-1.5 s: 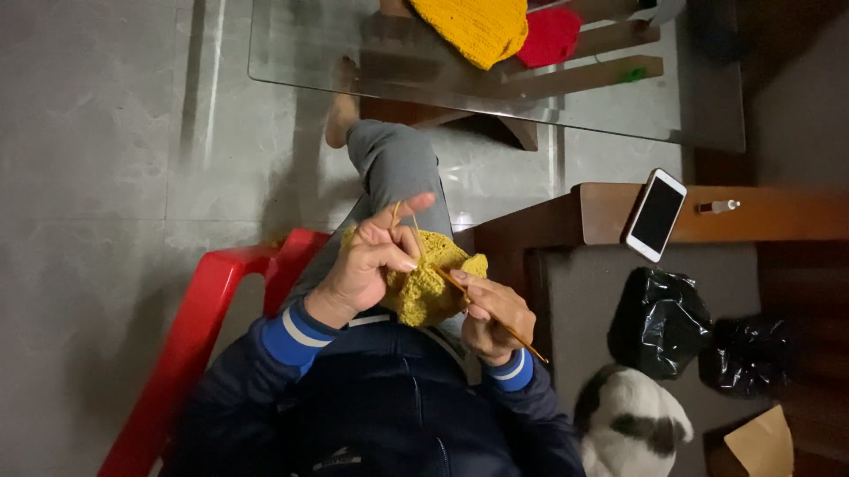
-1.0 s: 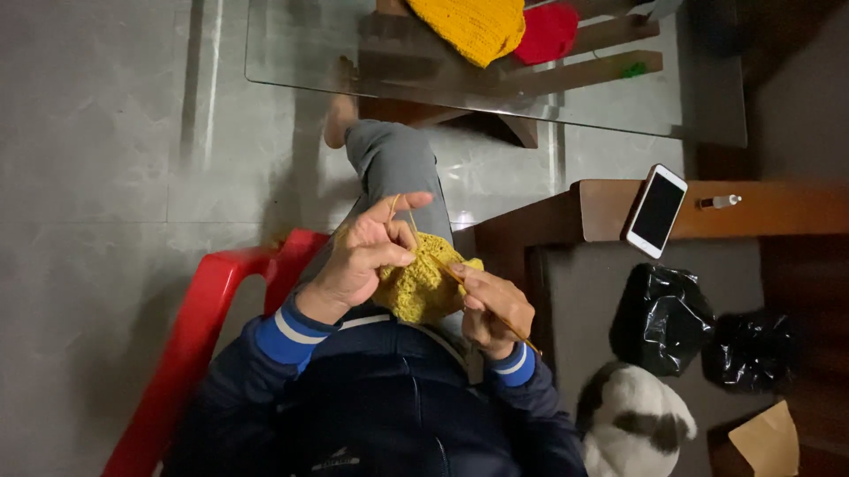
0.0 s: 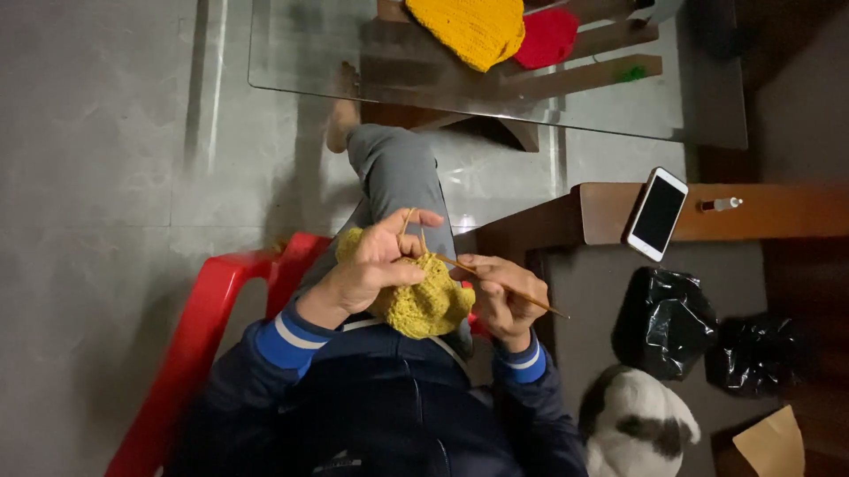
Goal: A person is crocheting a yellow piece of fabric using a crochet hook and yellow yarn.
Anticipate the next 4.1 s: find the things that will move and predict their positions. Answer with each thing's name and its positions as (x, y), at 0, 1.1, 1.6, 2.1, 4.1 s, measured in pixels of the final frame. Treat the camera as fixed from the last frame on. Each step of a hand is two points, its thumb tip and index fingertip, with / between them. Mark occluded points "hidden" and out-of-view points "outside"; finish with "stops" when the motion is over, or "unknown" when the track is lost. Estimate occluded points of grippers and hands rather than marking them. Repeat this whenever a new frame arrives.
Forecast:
yellow crocheted fabric: (424, 297) (426, 288) (422, 185) (419, 206) (427, 217)
orange crochet hook: (501, 285) (483, 245) (508, 162) (491, 198) (499, 202)
left hand: (429, 279)/(440, 218) (450, 277)/(441, 207) (365, 229)/(364, 244) (410, 242)/(386, 237) (73, 113)/(62, 115)
right hand: (481, 275)/(477, 274) (479, 233)/(467, 239) (496, 170)/(479, 182) (482, 194)/(472, 199) (489, 202)/(484, 213)

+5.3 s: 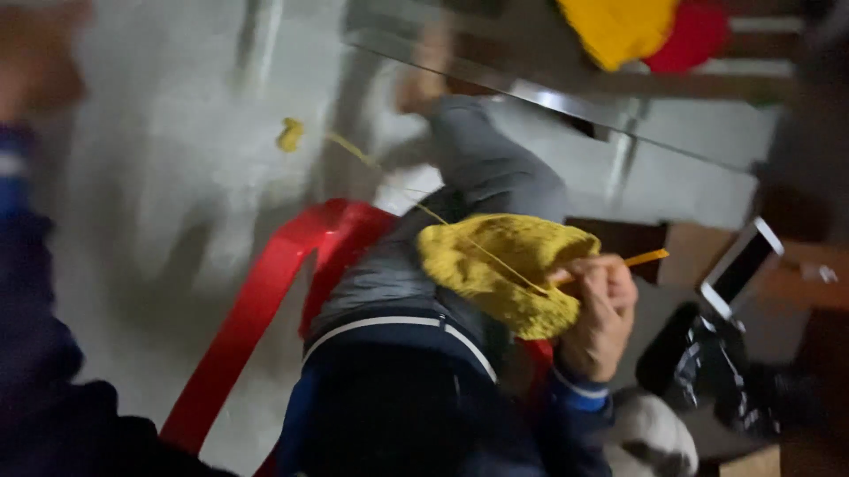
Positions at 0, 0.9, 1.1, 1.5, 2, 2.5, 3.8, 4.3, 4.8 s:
yellow crocheted fabric: (511, 270) (526, 310) (522, 306) (527, 309) (518, 320) (526, 320) (506, 315) stops
orange crochet hook: (613, 266) (594, 295) (619, 305) (604, 344) (613, 344) (592, 385) (582, 319) (576, 357) (555, 382)
left hand: (58, 45)/(72, 33) (525, 277)/(563, 230) (500, 300)/(472, 304) (527, 350)/(567, 262) (552, 374)/(534, 249) (545, 348)/(538, 245) (518, 348)/(539, 256) (512, 325)/(532, 251) (525, 347)/(536, 254)
right hand: (597, 265)/(581, 272) (578, 292)/(563, 297) (594, 299)/(579, 304) (601, 333)/(591, 328) (621, 347)/(598, 330) (587, 354)/(579, 334) (597, 316)/(570, 313) (572, 352)/(557, 341) (530, 363)/(532, 343)

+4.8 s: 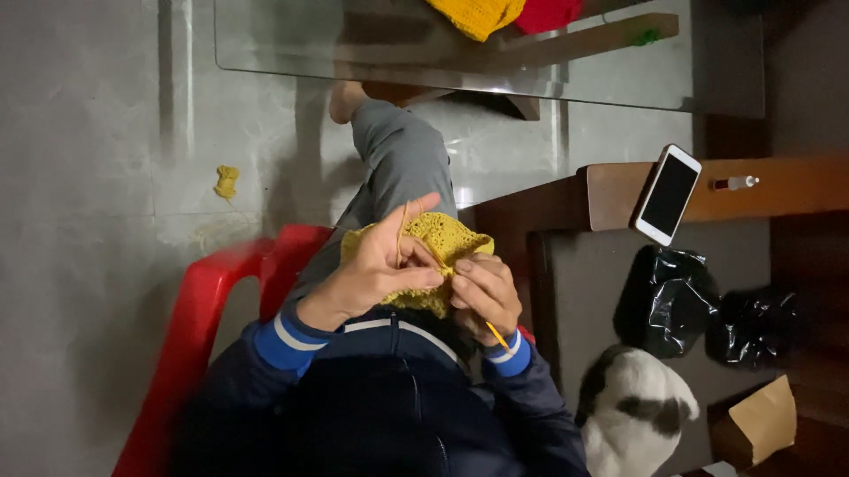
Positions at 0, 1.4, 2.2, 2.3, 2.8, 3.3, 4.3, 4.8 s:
yellow crocheted fabric: (424, 257) (430, 265) (424, 254) (426, 255) (427, 271) (430, 272) (431, 279) (426, 280)
orange crochet hook: (480, 313) (514, 303) (476, 297) (481, 301) (515, 300) (502, 319) (499, 311) (513, 281)
left hand: (441, 284)/(436, 197) (435, 279)/(439, 212) (450, 274)/(435, 190) (450, 278)/(429, 186) (432, 279)/(448, 208) (436, 276)/(448, 201) (418, 285)/(461, 217) (442, 289)/(454, 208)
right hand: (452, 300)/(452, 281) (501, 295)/(493, 288) (454, 273)/(458, 271) (455, 280)/(459, 269) (510, 297)/(491, 284) (469, 308)/(468, 286) (488, 312)/(480, 297) (504, 277)/(491, 276)

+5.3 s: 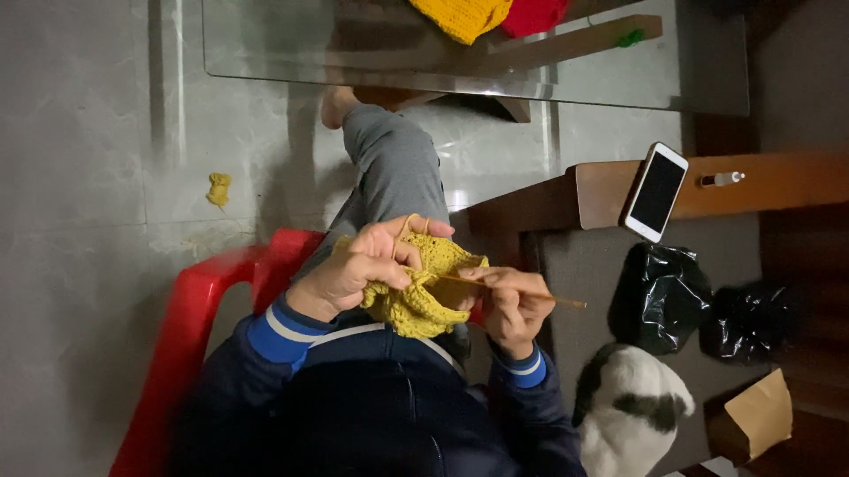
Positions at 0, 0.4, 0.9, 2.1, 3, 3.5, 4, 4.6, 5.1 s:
orange crochet hook: (507, 289) (498, 276) (520, 258) (497, 273) (489, 307) (499, 271) (507, 281) (478, 310) (485, 316)
left hand: (413, 284)/(450, 227) (451, 276)/(436, 190) (415, 248)/(391, 174) (432, 295)/(435, 202) (429, 270)/(427, 197) (426, 283)/(430, 197) (428, 280)/(431, 203) (424, 259)/(425, 204) (427, 270)/(425, 211)
right hand: (499, 288)/(485, 286) (483, 265)/(472, 267) (530, 248)/(510, 256) (503, 266)/(490, 267) (465, 298)/(462, 298) (503, 264)/(491, 269) (492, 272)/(484, 279) (439, 287)/(442, 284) (459, 300)/(453, 283)

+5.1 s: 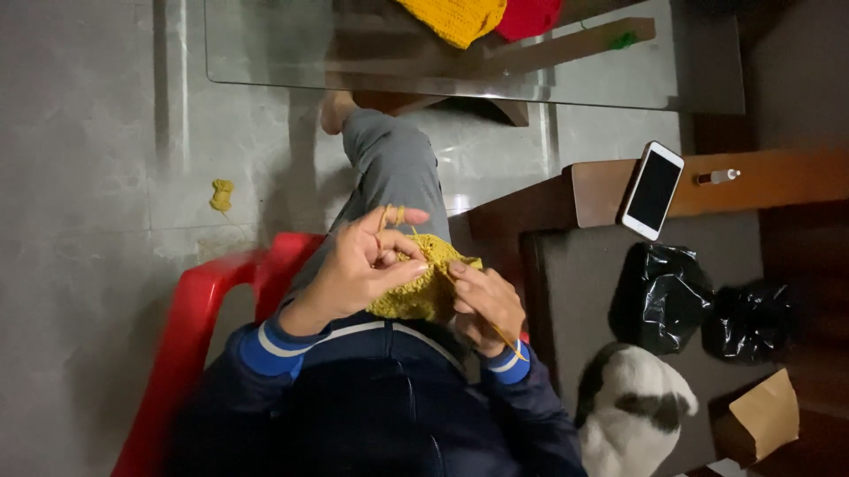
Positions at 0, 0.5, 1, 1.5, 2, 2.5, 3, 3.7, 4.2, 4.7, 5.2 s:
yellow crocheted fabric: (422, 278) (426, 280) (426, 279) (424, 277) (434, 280) (430, 279) (431, 277) (430, 280) (443, 288) (379, 198) (401, 224)
orange crochet hook: (482, 315) (479, 307) (484, 303) (477, 317) (494, 262) (489, 314) (478, 301) (506, 304) (507, 248) (554, 164) (489, 222)
left hand: (424, 270)/(422, 213) (416, 255)/(429, 222) (433, 267)/(433, 217) (420, 251)/(433, 217) (434, 267)/(432, 221) (440, 267)/(417, 186) (454, 276)/(439, 196) (422, 255)/(428, 217) (445, 275)/(449, 246) (345, 176)/(335, 181) (452, 257)/(404, 168)
right hand: (456, 300)/(450, 283) (455, 297)/(456, 283) (466, 301)/(465, 283) (466, 305)/(454, 291) (497, 253)/(492, 260) (465, 306)/(464, 282) (445, 283)/(454, 277) (496, 296)/(483, 282) (504, 241)/(493, 246) (523, 168)/(513, 173) (494, 213)/(480, 217)

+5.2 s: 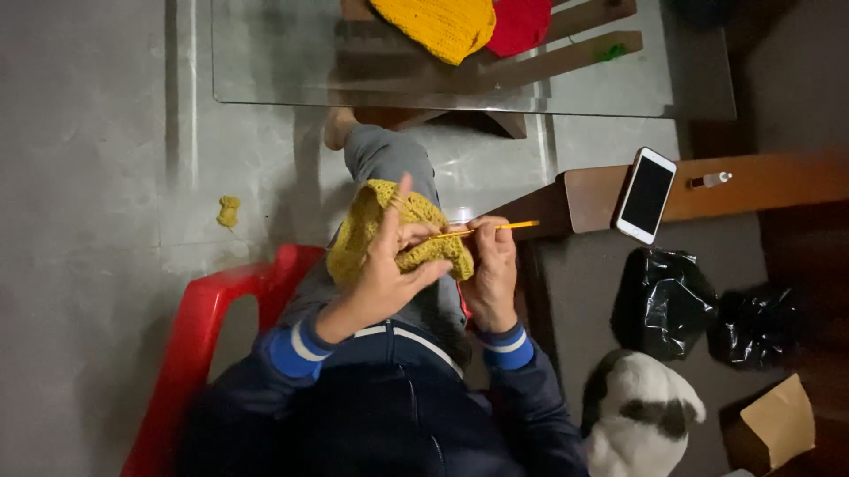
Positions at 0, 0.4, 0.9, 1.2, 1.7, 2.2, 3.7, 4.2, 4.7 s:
yellow crocheted fabric: (398, 232) (397, 234) (394, 247) (403, 249) (401, 254) (413, 266) (400, 275) (406, 279) (414, 281)
orange crochet hook: (484, 229) (459, 293) (479, 296) (465, 307) (492, 276) (499, 258) (487, 297) (494, 271) (497, 255)
left hand: (447, 262)/(398, 178) (436, 267)/(400, 185) (430, 265)/(411, 191) (435, 274)/(433, 215) (421, 272)/(431, 229) (418, 266)/(421, 257) (415, 277)/(423, 200) (418, 285)/(433, 218) (444, 279)/(435, 209)
right hand: (488, 220)/(475, 224) (435, 260)/(440, 256) (453, 284)/(453, 270) (434, 276)/(442, 272) (505, 272)/(487, 273) (509, 246)/(494, 252) (474, 292)/(469, 278) (492, 263)/(482, 264) (499, 248)/(484, 254)

